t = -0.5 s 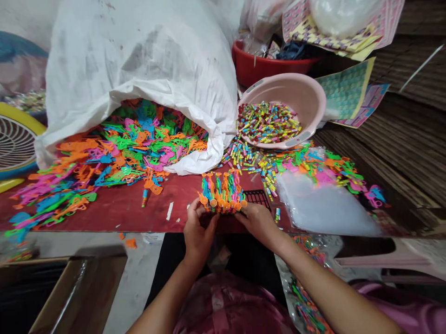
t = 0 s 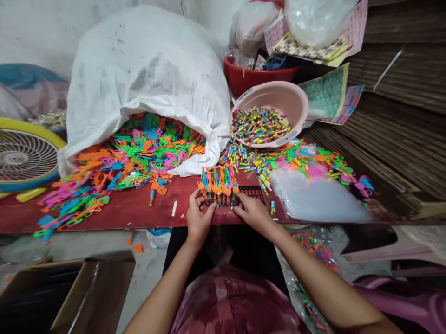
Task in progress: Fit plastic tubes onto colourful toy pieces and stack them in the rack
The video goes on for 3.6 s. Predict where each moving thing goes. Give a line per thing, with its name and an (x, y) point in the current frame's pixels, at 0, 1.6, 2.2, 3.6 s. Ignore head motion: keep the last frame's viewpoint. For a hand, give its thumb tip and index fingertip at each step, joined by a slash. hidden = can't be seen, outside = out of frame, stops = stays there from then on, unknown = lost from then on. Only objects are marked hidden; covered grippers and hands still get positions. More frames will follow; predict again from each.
black plastic rack with stacked toys: (226, 190) hidden (208, 191) (206, 185)
green and orange toy with tube: hidden hidden (303, 164) (244, 185)
right hand: (236, 207)/(232, 199) (305, 172)/(307, 168) (304, 170)/(303, 169) (239, 194)/(237, 196)

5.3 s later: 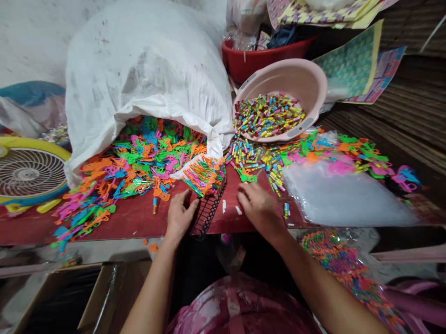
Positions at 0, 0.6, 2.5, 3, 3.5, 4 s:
black plastic rack with stacked toys: (207, 190) (207, 190) (218, 190) stops
green and orange toy with tube: (245, 176) (245, 178) (238, 193) (232, 193) (231, 198) (227, 195)
left hand: (197, 199)/(192, 191) (201, 200)/(200, 198) (208, 204)/(205, 201) stops
right hand: (240, 191)/(238, 188) (227, 198)/(226, 199) (228, 202)/(233, 210) (224, 201)/(232, 210) (226, 203)/(225, 205) (224, 200)/(227, 202)

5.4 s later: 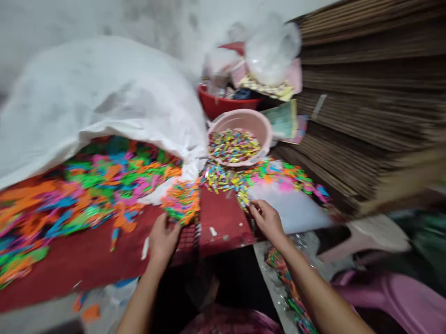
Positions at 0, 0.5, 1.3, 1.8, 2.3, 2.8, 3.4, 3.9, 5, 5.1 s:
black plastic rack with stacked toys: (185, 213) (187, 214) (191, 215) (196, 211) (198, 219) (199, 218) (202, 216) (198, 216) (180, 207) (180, 207)
pink and orange toy with tube: hidden hidden (267, 184) (233, 201) (231, 210) (222, 212) (218, 213) hidden hidden hidden
right hand: (252, 207)/(250, 204) (300, 186)/(302, 191) (270, 193)/(273, 195) (223, 217)/(224, 215) (222, 225)/(222, 225) (214, 227)/(217, 233) (213, 227)/(213, 228) (212, 227)/(212, 228) (258, 182)/(264, 186) (259, 186)/(264, 191)

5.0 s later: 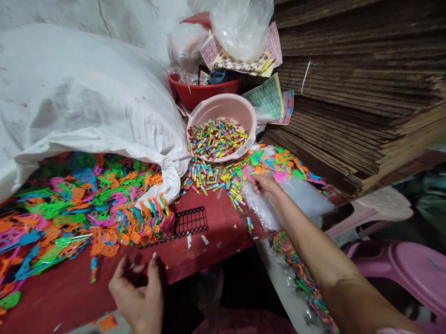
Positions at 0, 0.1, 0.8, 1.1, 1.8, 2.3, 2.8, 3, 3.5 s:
pink and green toy with tube: (248, 174) (246, 180) (209, 228) (201, 233) (200, 218) (199, 215) (192, 216) (188, 216) (187, 215)
left hand: (157, 258)/(132, 253) (165, 267)/(145, 258) (205, 248)/(209, 243) (197, 247)/(204, 242) (181, 255)/(184, 244) (151, 242)/(131, 232) (160, 248)/(128, 240) stops
right hand: (248, 175)/(255, 179) (249, 180)/(256, 185) (208, 243)/(207, 235) (200, 259)/(196, 253) (197, 231)/(202, 228) (190, 228)/(197, 231) (186, 230)/(193, 237) (184, 231)/(192, 238) (182, 233)/(190, 240)

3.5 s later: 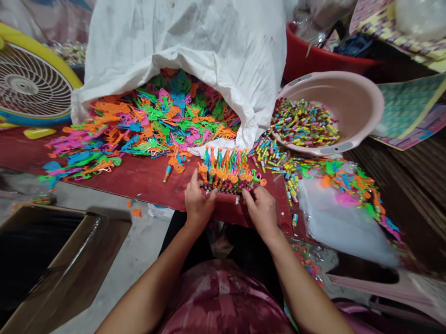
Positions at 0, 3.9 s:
left hand: (216, 189)/(196, 170) (213, 192)/(205, 177)
right hand: (245, 189)/(247, 199) (306, 174)/(311, 177)

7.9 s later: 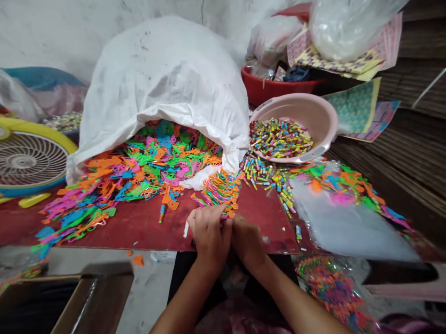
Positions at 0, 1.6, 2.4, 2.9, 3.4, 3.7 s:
black plastic rack with stacked toys: (220, 193) (227, 198) (225, 205) stops
green and orange toy with tube: hidden hidden hidden (278, 206) (220, 227) (194, 220)
left hand: (227, 216)/(227, 209) (218, 222)/(210, 211) (228, 226)/(213, 223) (262, 247)/(262, 236) (230, 243)/(229, 241) (211, 231)/(205, 230)
right hand: (229, 219)/(228, 225) (237, 228)/(234, 227) (343, 183)/(347, 183) (280, 225)/(284, 228) (243, 246)/(238, 240) (250, 237)/(243, 233)

